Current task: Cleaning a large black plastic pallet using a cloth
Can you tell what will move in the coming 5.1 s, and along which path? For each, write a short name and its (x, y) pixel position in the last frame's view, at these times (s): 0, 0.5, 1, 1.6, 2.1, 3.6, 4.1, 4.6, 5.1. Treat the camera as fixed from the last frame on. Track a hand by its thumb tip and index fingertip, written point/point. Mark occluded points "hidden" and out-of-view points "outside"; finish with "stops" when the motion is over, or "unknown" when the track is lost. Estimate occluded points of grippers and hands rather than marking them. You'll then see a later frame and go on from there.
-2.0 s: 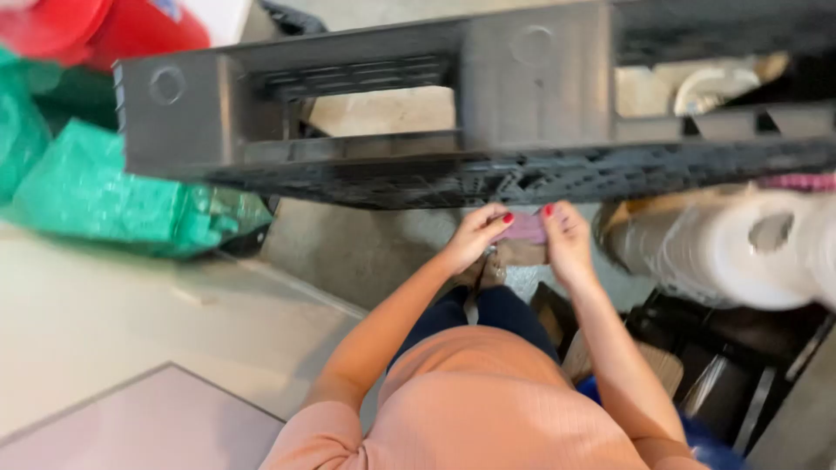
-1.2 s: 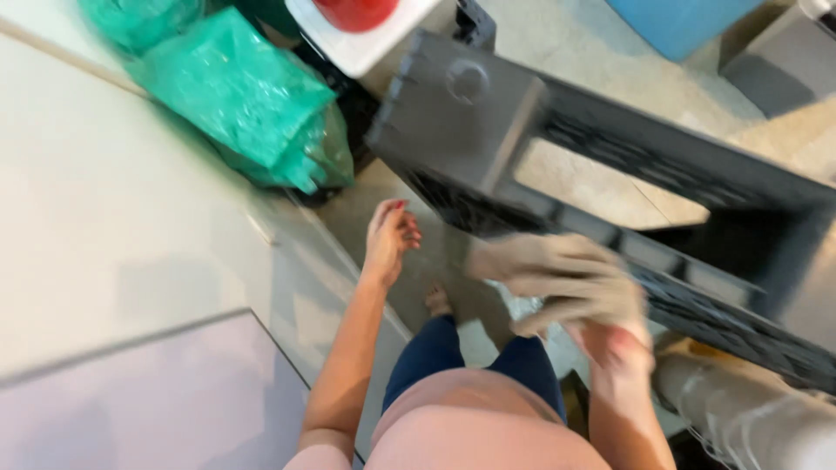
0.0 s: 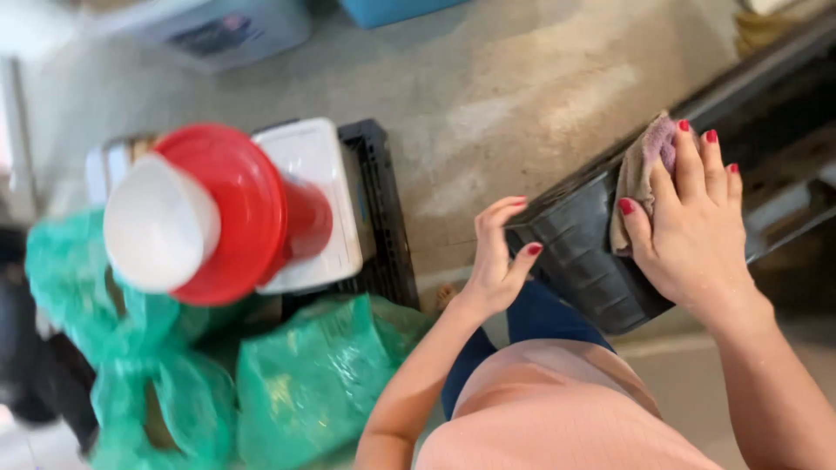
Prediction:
pink and tan cleaning cloth: (645, 180) (623, 221) (645, 165) (675, 146) (807, 19) (712, 180) (750, 174) outside (629, 89)
left hand: (535, 243)/(522, 209) (525, 251)/(515, 231) (561, 131)/(561, 134) outside outside outside outside outside outside
right hand: (630, 208)/(655, 160) (602, 220)/(651, 182) (625, 153)/(687, 138) (659, 121)/(691, 119) outside (700, 164)/(707, 179) (723, 146)/(715, 165) outside (618, 56)/(597, 104)

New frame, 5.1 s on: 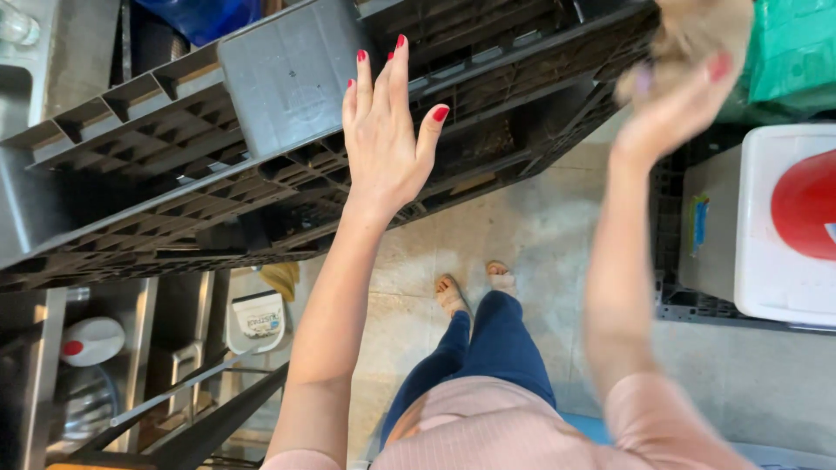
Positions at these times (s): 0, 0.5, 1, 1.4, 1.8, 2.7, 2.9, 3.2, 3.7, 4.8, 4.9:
pink and tan cleaning cloth: (686, 46) (533, 89) (515, 160) (545, 116) (549, 123) (547, 114) (524, 112) (522, 112) (508, 118) (462, 141) (453, 130)
left hand: (440, 108)/(400, 45) (420, 98)/(384, 46) (428, 97)/(392, 45) (410, 89)/(409, 64) (415, 85)/(417, 76) (408, 88)/(418, 84) (409, 88)/(419, 85) (409, 91)/(419, 88) (411, 104)/(415, 81) (388, 135)/(388, 94) (388, 134)/(388, 93)
right hand: (714, 63)/(717, 42) (517, 102)/(511, 105) (538, 135)/(535, 108) (576, 98)/(577, 76) (570, 115)/(579, 83) (551, 129)/(557, 91) (508, 135)/(516, 92) (515, 137)/(514, 92) (492, 138)/(499, 96) (467, 176)/(466, 141) (449, 164)/(438, 124)

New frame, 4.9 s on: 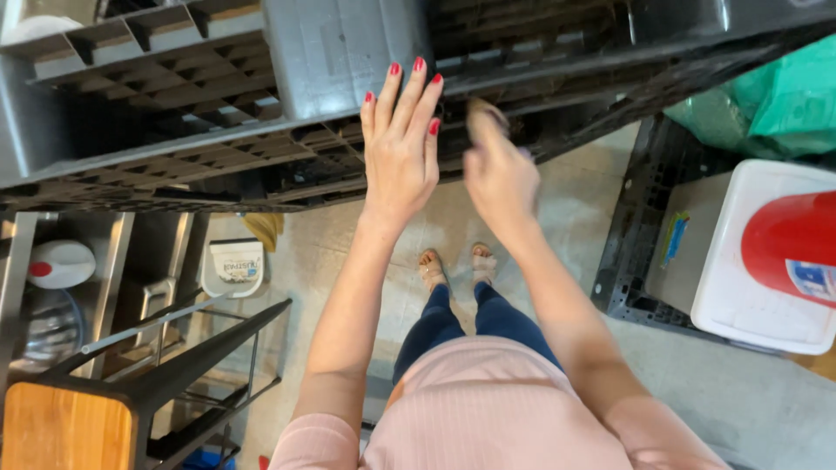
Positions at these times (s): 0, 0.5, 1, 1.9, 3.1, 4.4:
pink and tan cleaning cloth: (487, 123) (482, 150) (527, 130) (536, 125) (565, 94) (773, 38)
left hand: (431, 120)/(440, 78) (431, 119)/(441, 80) (428, 120)/(440, 79) (425, 122)/(439, 80) (433, 111)/(435, 75) (653, 101)/(672, 39)
right hand: (477, 155)/(474, 114) (480, 169)/(484, 130) (527, 134)/(544, 93) (552, 120)/(566, 79) (534, 125)/(568, 87) (752, 65)/(792, 34)

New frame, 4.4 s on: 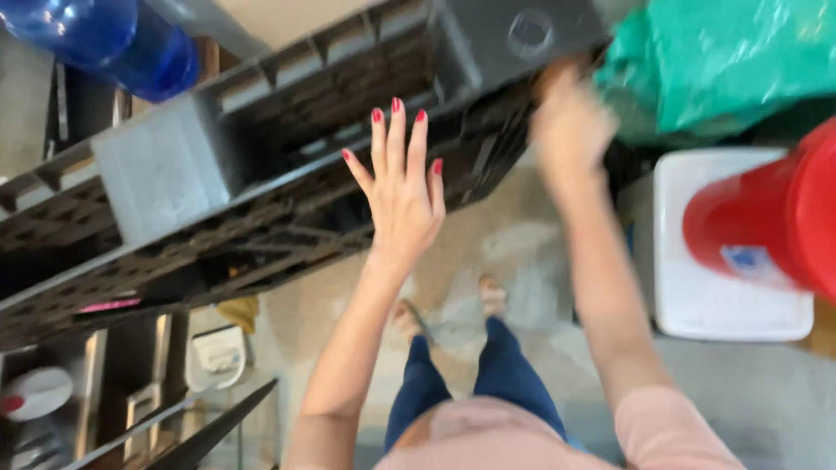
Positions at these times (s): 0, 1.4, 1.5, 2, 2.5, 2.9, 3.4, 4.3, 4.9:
pink and tan cleaning cloth: (559, 78) (543, 148) (562, 178) (534, 215) (499, 220) (502, 176) (478, 148) (471, 150) (475, 165)
left hand: (438, 164)/(423, 116) (446, 155)/(441, 105) (444, 155)/(433, 100) (506, 213)/(500, 205) (500, 217)/(509, 191) (442, 181)/(447, 162) (410, 147)/(393, 115) (416, 172)/(398, 123) (404, 178)/(396, 125)
right hand: (554, 103)/(571, 73) (559, 145)/(550, 99) (575, 172)/(560, 130) (562, 221)/(561, 202) (500, 239)/(495, 236) (488, 199)/(496, 164) (482, 167)/(490, 160) (463, 162)/(471, 159) (479, 189)/(466, 180)

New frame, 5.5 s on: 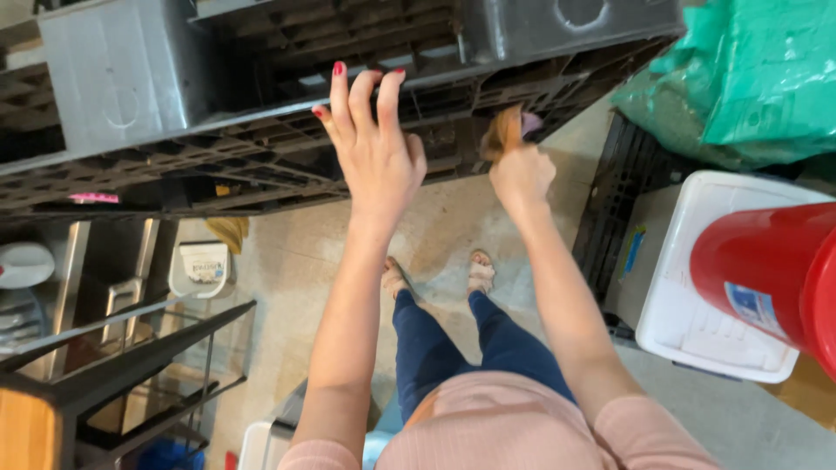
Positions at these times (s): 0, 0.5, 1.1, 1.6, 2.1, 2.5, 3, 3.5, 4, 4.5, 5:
pink and tan cleaning cloth: (509, 131) (498, 192) (565, 107) (605, 96) (560, 113) (544, 126) (540, 120) (520, 116) (532, 124) (521, 120) (632, 81)
right hand: (504, 161)/(517, 110) (499, 195)/(496, 186) (555, 117)/(567, 84) (581, 98)/(593, 93) (546, 123)/(556, 89) (540, 113)/(522, 110) (528, 145)/(556, 98) (502, 131)/(509, 119) (518, 149)/(530, 123) (506, 138)/(507, 124) (616, 75)/(634, 83)

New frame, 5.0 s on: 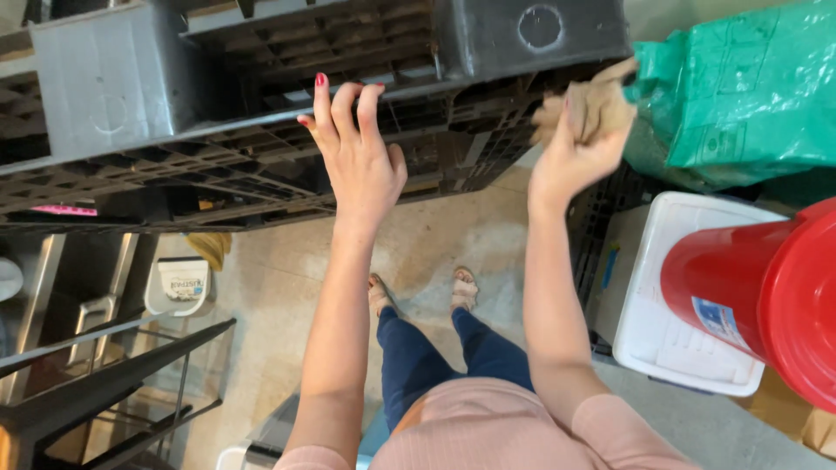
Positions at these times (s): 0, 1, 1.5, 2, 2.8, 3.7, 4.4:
pink and tan cleaning cloth: (588, 107) (515, 3) (405, 52) (368, 40) (278, 8) (252, 16) outside
left hand: (379, 158)/(377, 89) (315, 158)/(290, 104) (173, 122)/(168, 93) (179, 124)/(172, 88) (222, 59)/(232, 29) outside (206, 98)/(199, 90)
right hand: (574, 102)/(589, 109) outside (415, 2)/(426, 1) unknown

